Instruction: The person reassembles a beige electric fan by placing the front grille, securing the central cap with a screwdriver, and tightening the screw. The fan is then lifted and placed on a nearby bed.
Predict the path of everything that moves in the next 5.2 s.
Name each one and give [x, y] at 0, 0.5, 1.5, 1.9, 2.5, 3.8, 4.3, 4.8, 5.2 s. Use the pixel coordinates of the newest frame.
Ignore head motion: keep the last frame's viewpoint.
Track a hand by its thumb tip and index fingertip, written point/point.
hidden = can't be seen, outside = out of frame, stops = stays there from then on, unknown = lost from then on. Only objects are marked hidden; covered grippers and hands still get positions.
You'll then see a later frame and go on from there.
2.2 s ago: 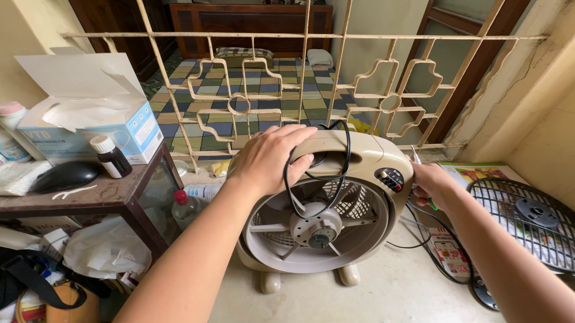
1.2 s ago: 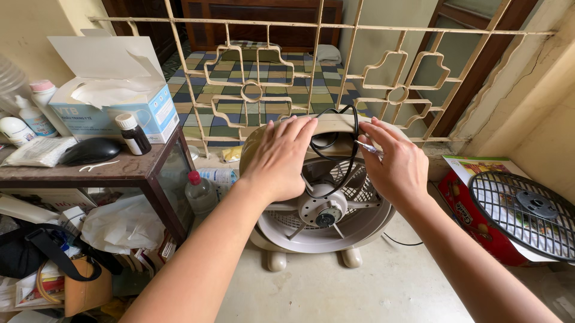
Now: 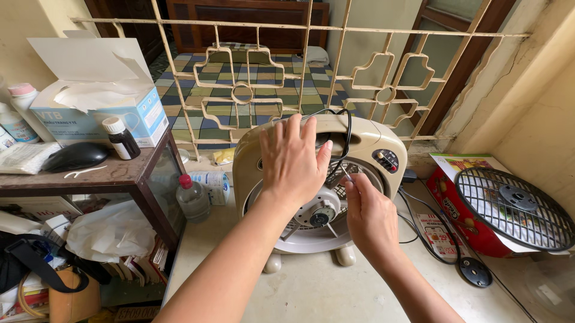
green-handled tester screwdriver: [348, 178] [366, 186] [335, 258] [297, 296] [292, 294] [254, 307] stops
round black fan grille: [516, 205] [516, 205] [516, 205] [516, 205] [492, 193] [481, 198] [491, 201] [502, 172] [488, 147]
left hand: [328, 143]/[310, 117] [351, 181]/[358, 170] [333, 273]/[335, 265] [282, 302]/[285, 299] [276, 296]/[280, 296] [291, 278]/[289, 280] [287, 277]/[289, 277] [292, 273]/[294, 272] [299, 268]/[300, 264]
right hand: [348, 182]/[348, 182] [362, 193]/[350, 199] [365, 228]/[352, 232] [440, 221]/[427, 224] [451, 213]/[453, 207] [455, 226]/[461, 212] [468, 234]/[479, 215] [473, 225]/[487, 214] [449, 208]/[464, 198]

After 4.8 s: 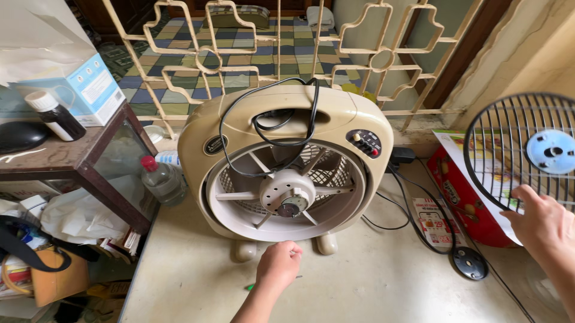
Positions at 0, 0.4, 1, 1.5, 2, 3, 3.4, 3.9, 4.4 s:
round black fan grille: [548, 154] [536, 122] [412, 160] [419, 176] [356, 225] [276, 233] [248, 232] [234, 224] [239, 225]
left hand: [296, 254]/[299, 253] [303, 250]/[305, 245] [283, 229]/[295, 218] [297, 234]/[318, 200] [277, 235]/[298, 220] [223, 212]/[242, 221] [210, 208]/[228, 218] [199, 206]/[217, 213] [201, 204]/[216, 207]
right hand: [502, 212]/[520, 201] [476, 193]/[495, 182] [406, 237]/[406, 221] [394, 253]/[400, 241] [374, 280]/[369, 268] [289, 256]/[305, 215] [244, 247]/[286, 193] [245, 244]/[273, 190] [258, 231]/[279, 202]

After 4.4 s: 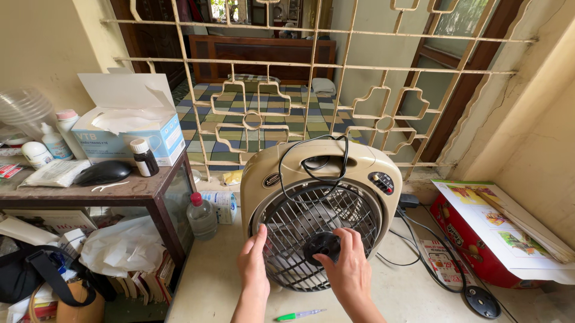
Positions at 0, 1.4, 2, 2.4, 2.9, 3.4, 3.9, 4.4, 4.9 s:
round black fan grille: [319, 242] [325, 232] [327, 234] [328, 236] [324, 240] stops
left hand: [261, 229]/[269, 235] [315, 221]/[300, 197] [321, 197]/[317, 174] [321, 187]/[300, 148] [328, 186]/[304, 149] [330, 183]/[307, 152] [332, 182]/[308, 151] [335, 206]/[311, 152] [331, 205]/[313, 153]
right hand: [317, 256]/[337, 230] [320, 248]/[336, 231] [319, 251]/[338, 234] [321, 249]/[339, 232] [318, 255]/[332, 233] [318, 263]/[334, 232] [316, 254]/[344, 235] [319, 255]/[344, 235] [329, 257]/[343, 241]

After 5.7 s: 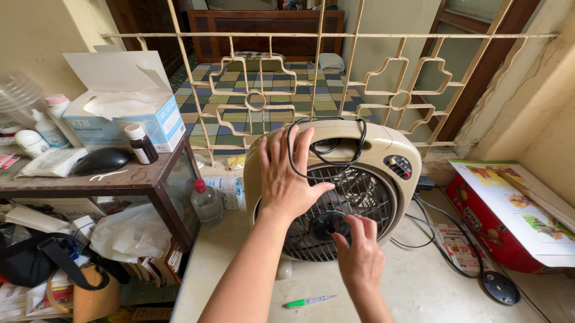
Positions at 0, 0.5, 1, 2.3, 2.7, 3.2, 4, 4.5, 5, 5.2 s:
round black fan grille: [330, 218] [330, 219] [326, 219] [323, 217] [323, 217] [324, 219] [325, 216] [323, 214] [322, 211] [321, 209]
round black center cap: [500, 288] [500, 288] [500, 288] [500, 288] [500, 288] [500, 288] [500, 288] [500, 288] [500, 288] [495, 267]
left hand: [332, 187]/[308, 127] [334, 189]/[310, 129] [332, 192]/[308, 126] [326, 187]/[308, 124] [324, 185]/[308, 123] [329, 219]/[315, 144] [324, 220]/[319, 152] [322, 217]/[306, 149] stops
right hand: [335, 235]/[348, 219] [336, 235]/[351, 223] [332, 235]/[346, 222] [324, 238]/[342, 219] [323, 240]/[341, 218] [323, 243]/[339, 222] [377, 246]/[384, 249] [439, 277]/[444, 280] [449, 294]/[457, 273] [450, 295]/[457, 272]

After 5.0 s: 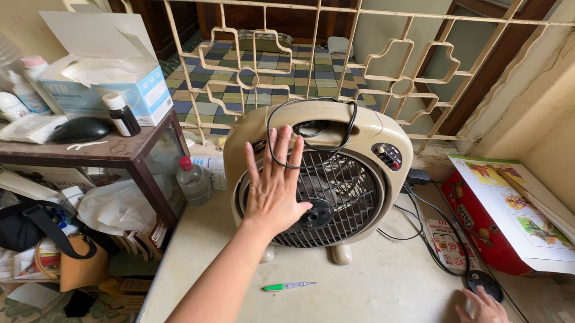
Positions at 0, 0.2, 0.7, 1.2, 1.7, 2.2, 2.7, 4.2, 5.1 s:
round black center cap: [483, 285] [484, 287] [480, 289] [452, 295] [400, 293] [341, 286] [320, 291] [311, 295] [311, 295]
right hand: [450, 305]/[462, 284] [451, 306]/[462, 283] [453, 298]/[464, 289] [433, 314]/[440, 307] outside/[396, 309] outside/[342, 303] outside/[322, 308] [325, 284]/[325, 284] [317, 275]/[317, 275]

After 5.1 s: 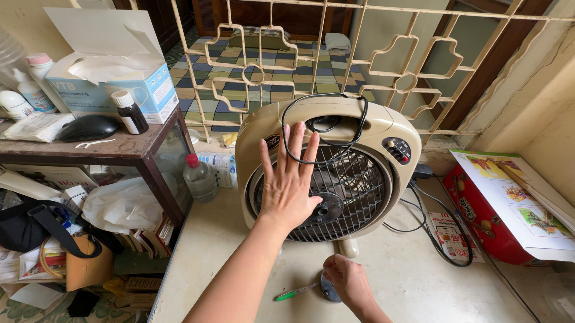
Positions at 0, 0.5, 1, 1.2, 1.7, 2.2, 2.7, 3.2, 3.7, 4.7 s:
small metal screw: hidden [316, 246] [323, 228] [325, 221] [324, 214] [324, 207] hidden hidden hidden [327, 203]
right hand: [327, 267]/[327, 267] [319, 244]/[317, 247] [324, 232]/[323, 233] [328, 222]/[327, 223] [330, 214]/[327, 213] [333, 213]/[329, 209] [332, 210]/[332, 209] [335, 206]/[334, 204] [336, 207]/[333, 206] [332, 205]/[338, 207]

